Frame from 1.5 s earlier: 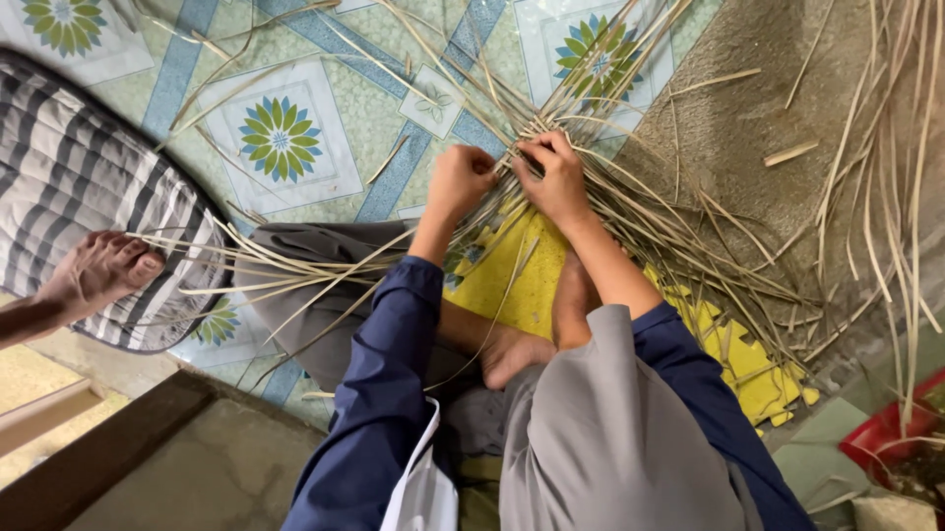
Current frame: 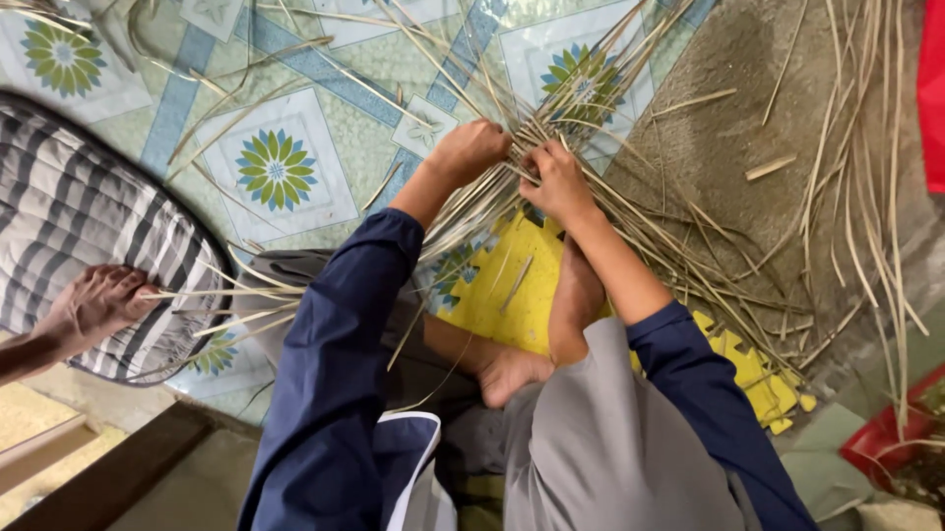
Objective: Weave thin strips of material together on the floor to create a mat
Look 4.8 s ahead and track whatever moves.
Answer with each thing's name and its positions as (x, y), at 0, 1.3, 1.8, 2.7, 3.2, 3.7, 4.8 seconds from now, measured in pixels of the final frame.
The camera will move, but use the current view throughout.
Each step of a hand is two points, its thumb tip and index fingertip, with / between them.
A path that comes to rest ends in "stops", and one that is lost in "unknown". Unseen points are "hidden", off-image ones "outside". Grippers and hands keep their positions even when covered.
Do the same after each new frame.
left hand: (497, 151)/(495, 148) (503, 152)/(502, 154) (493, 147)/(494, 149) (497, 159)/(488, 146) (509, 150)/(497, 150) (506, 144)/(497, 147) outside/(397, 11)
right hand: (520, 186)/(527, 167) (502, 171)/(527, 156) (506, 163)/(524, 154) (519, 152)/(522, 152) (524, 142)/(533, 149) stops

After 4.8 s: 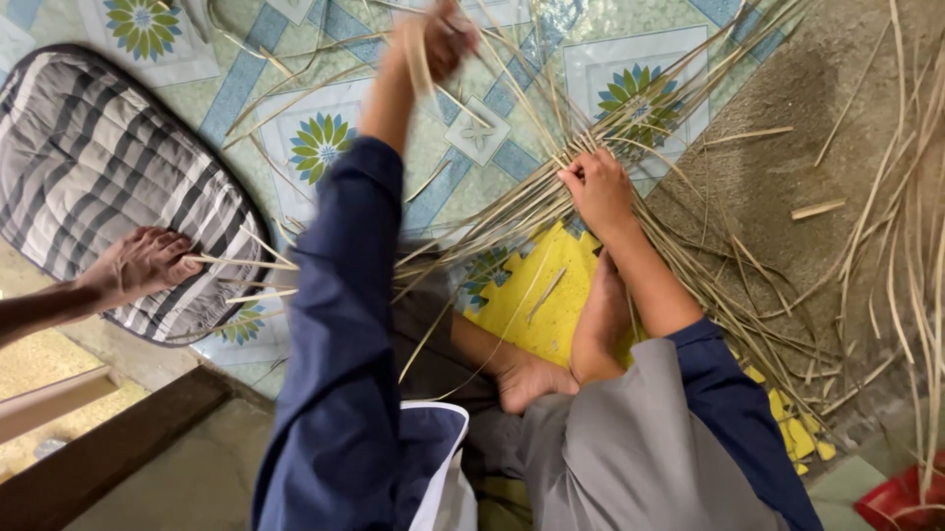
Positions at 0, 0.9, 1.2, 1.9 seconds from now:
partly woven mat of thin strips: (576, 162) (567, 163) (559, 159) (556, 171)
single thin pale strip: (428, 71) (544, 149) stops
left hand: (451, 4)/(466, 25) (549, 156)/(544, 156) (550, 156)/(548, 148) (547, 150)/(546, 161)
right hand: (563, 170)/(575, 176) (561, 177)/(565, 171) (557, 169)/(557, 149) (565, 161)/(561, 155)

